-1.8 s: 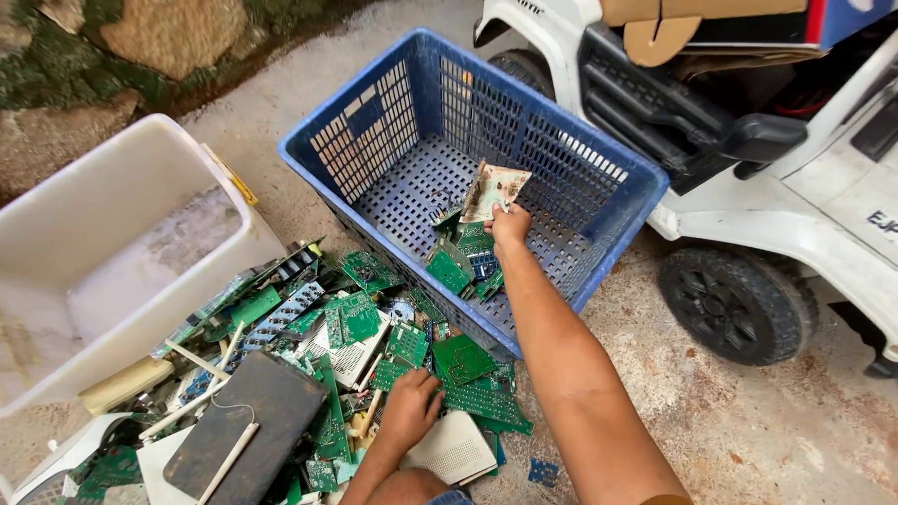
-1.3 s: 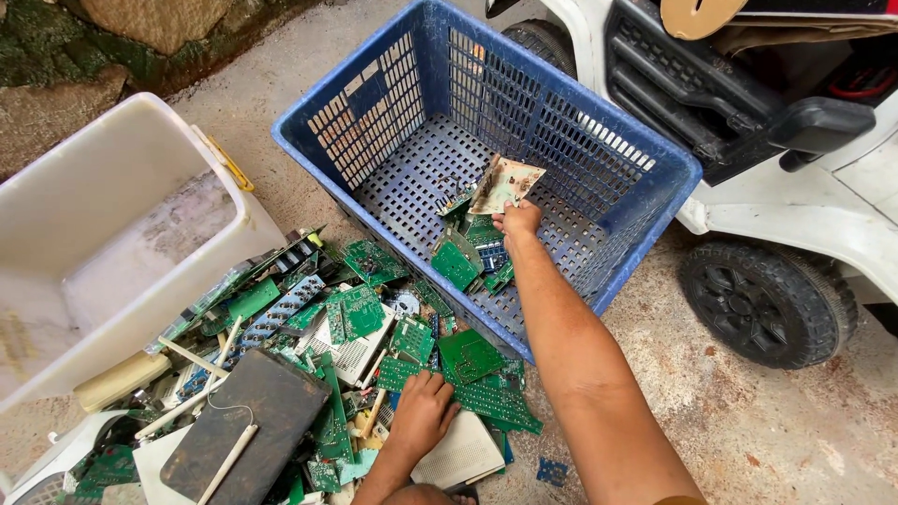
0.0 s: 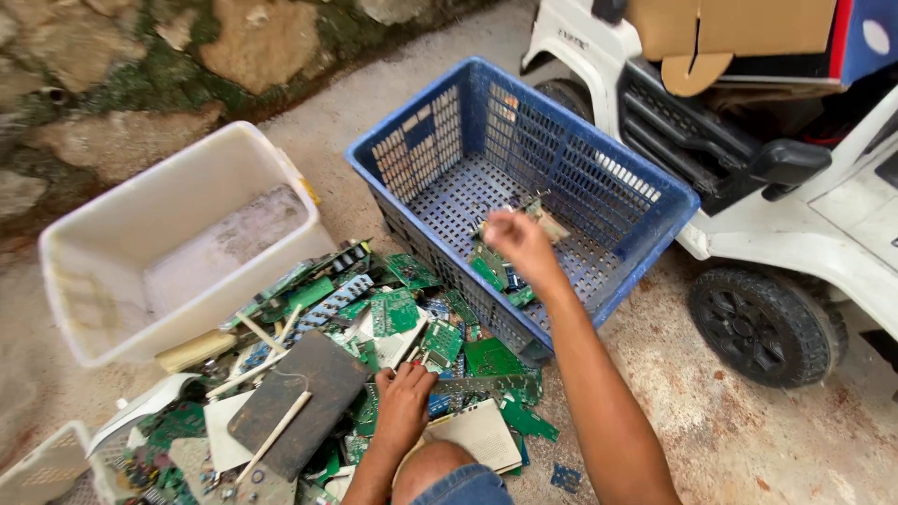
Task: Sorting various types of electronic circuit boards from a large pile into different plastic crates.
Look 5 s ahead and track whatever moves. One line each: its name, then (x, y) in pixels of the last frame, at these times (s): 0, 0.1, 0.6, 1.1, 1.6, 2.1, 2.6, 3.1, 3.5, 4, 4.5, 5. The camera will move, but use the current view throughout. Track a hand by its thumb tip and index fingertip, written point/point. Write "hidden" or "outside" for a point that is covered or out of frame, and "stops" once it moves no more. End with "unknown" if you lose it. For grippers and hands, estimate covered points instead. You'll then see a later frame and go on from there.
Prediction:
long green keyboard circuit board: (466, 384) (454, 382) (364, 424) (290, 429) (265, 421) outside outside outside outside outside (74, 429) (78, 429)
left hand: (421, 391)/(436, 383) (408, 387)/(418, 382) (330, 431)/(333, 422) (293, 492)/(263, 469) outside/(345, 489) outside outside outside outside outside outside outside
right hand: (484, 240)/(486, 222) (456, 317)/(450, 281) (405, 414)/(397, 393) (340, 431)/(334, 389) (314, 425)/(310, 383) outside/(49, 504) outside outside outside (165, 430)/(87, 441) (192, 388)/(181, 408) (230, 359)/(211, 352)

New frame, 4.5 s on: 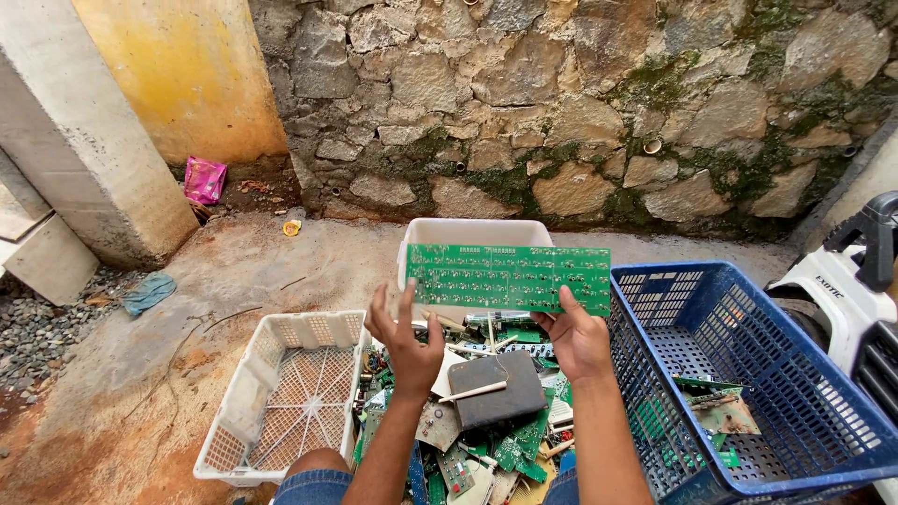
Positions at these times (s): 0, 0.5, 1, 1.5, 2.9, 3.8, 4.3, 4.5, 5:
long green keyboard circuit board: (508, 279) (515, 279) (627, 320) (778, 352) (708, 374) (694, 365) stops
small green circuit board with connector: hidden hidden hidden hidden (593, 441) (593, 441) (598, 443) (604, 436) (587, 395)
left hand: (428, 312)/(413, 280) (427, 301)/(411, 281) (528, 326)/(538, 324) (668, 385)/(676, 374) (604, 481)/(599, 447) (601, 481)/(585, 453) (603, 492)/(586, 462) (604, 487)/(589, 461) (579, 404)/(565, 387)
right hand: (565, 292)/(560, 295) (573, 296)/(567, 288) (707, 332)/(678, 319) (794, 371)/(839, 346) (700, 374)/(724, 371) (607, 438)/(610, 428) (610, 450)/(613, 441) (615, 442)/(619, 434) (604, 408)/(608, 402)

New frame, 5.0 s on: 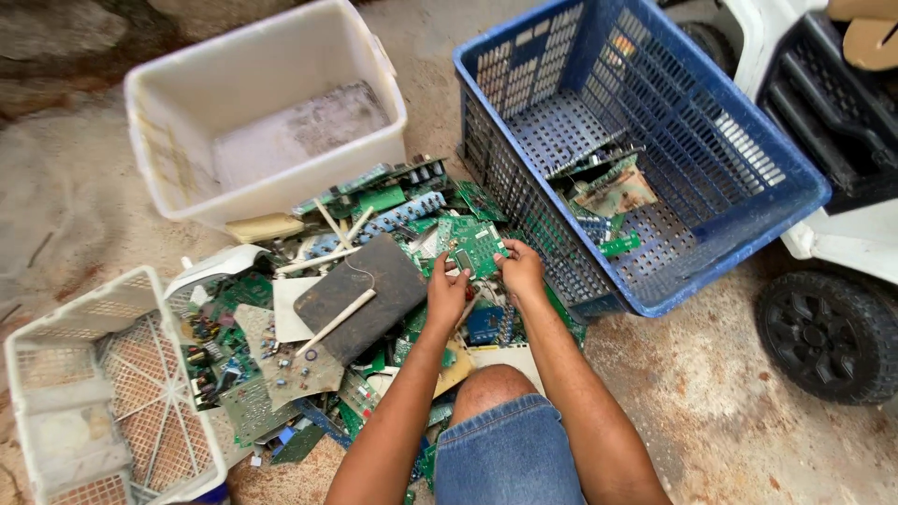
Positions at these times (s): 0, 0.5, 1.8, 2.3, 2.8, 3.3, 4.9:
small green circuit board with connector: (474, 248) (342, 228) (26, 390) (42, 367) (134, 263) (133, 340) (699, 178)
left hand: (466, 271)/(446, 252) (335, 269)/(296, 238) outside outside (81, 333)/(36, 286) (1, 393)/outside (664, 202)/(657, 146)
right hand: (497, 253)/(499, 241) (370, 237)/(369, 217) (89, 348)/(25, 325) (126, 311)/(57, 270) (175, 294)/(239, 202) (162, 342)/(156, 383) (775, 197)/(762, 181)

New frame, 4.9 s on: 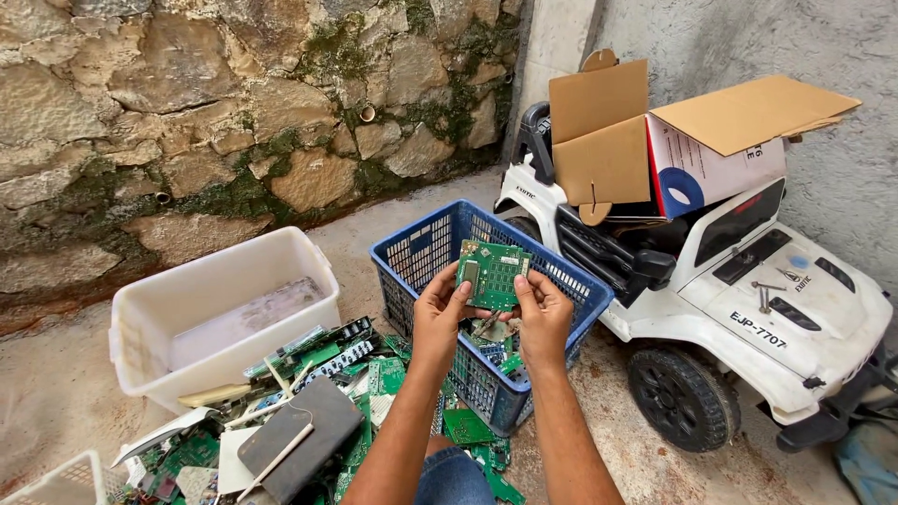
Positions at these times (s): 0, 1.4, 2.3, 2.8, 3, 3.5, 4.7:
small green circuit board with connector: (491, 275) (488, 308) (479, 324) stops
bright green rectangular circuit board: (466, 425) (466, 425) (466, 425) (466, 425) (456, 413) (464, 426) (399, 344)
left hand: (467, 282)/(462, 261) outside outside/(429, 485) outside (435, 443)/(437, 432) (462, 438)/(458, 432) (378, 371)/(376, 360)
right hand: (520, 275)/(516, 271) (496, 323)/(497, 320) (450, 411)/(453, 399) (452, 436)/(462, 419) (450, 434)/(467, 420) (472, 452)/(474, 450) (419, 361)/(457, 349)

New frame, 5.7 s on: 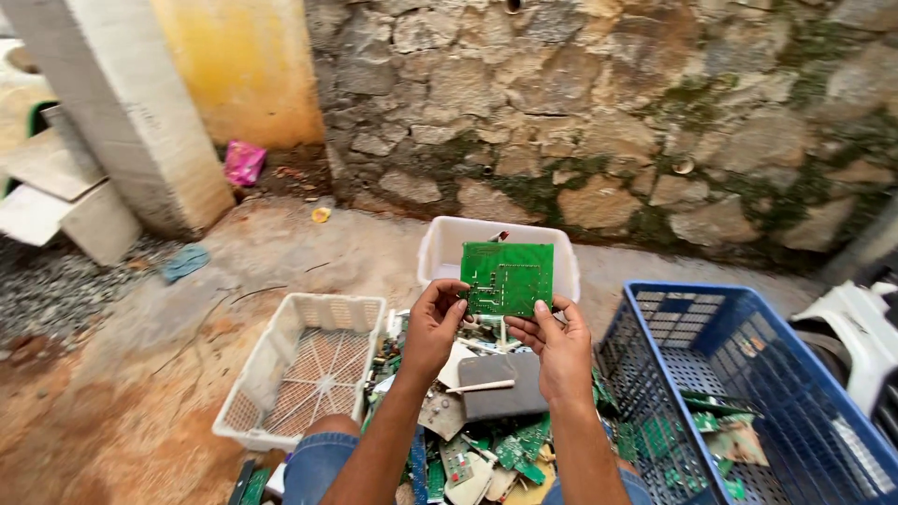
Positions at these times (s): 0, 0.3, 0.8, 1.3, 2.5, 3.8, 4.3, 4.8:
bright green rectangular circuit board: (507, 279) (475, 277) (483, 308) (491, 309) (531, 289) (785, 356) (738, 407) (721, 438)
left hand: (463, 300)/(466, 289) (436, 298)/(439, 287) (440, 308)/(451, 299) (448, 297)/(458, 286) (490, 299)/(488, 271) (619, 433)/(620, 421) unknown
right hand: (539, 304)/(539, 300) (512, 300)/(511, 295) (541, 300)/(516, 289) (541, 306)/(532, 283) (565, 306)/(568, 288) (807, 392)/(818, 382) (755, 431)/(766, 436) (736, 457)/(749, 458)

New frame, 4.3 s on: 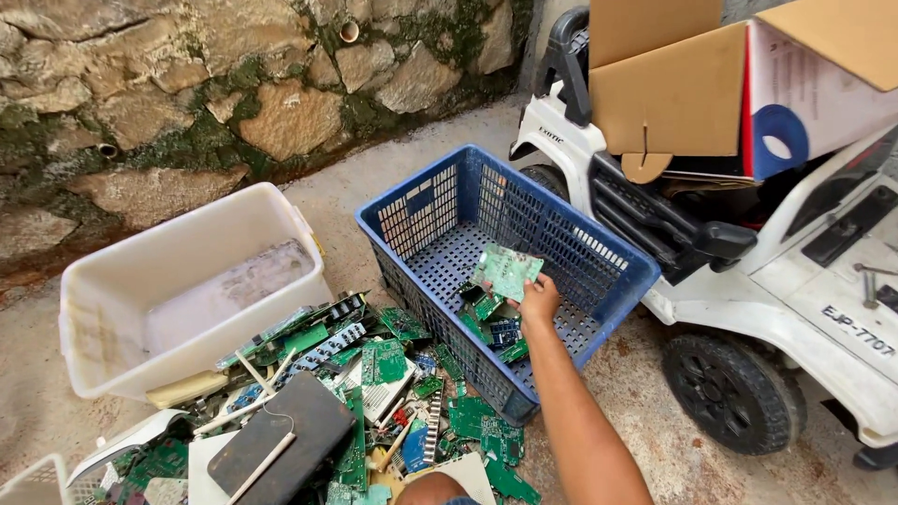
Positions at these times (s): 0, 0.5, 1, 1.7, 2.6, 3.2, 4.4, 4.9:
bright green rectangular circuit board: (508, 272) (513, 296) (514, 292) stops
square green circuit board with silver traces: (383, 361) (383, 361) (383, 361) (397, 359) (394, 363) (393, 360) (248, 342) (111, 422)
right hand: (529, 281)/(538, 275) (529, 301)/(538, 292) (518, 297)/(540, 289) (414, 362)/(412, 351) (411, 374)/(416, 350) (410, 375)/(415, 348) (266, 348)/(270, 318) (139, 422)/(148, 381)

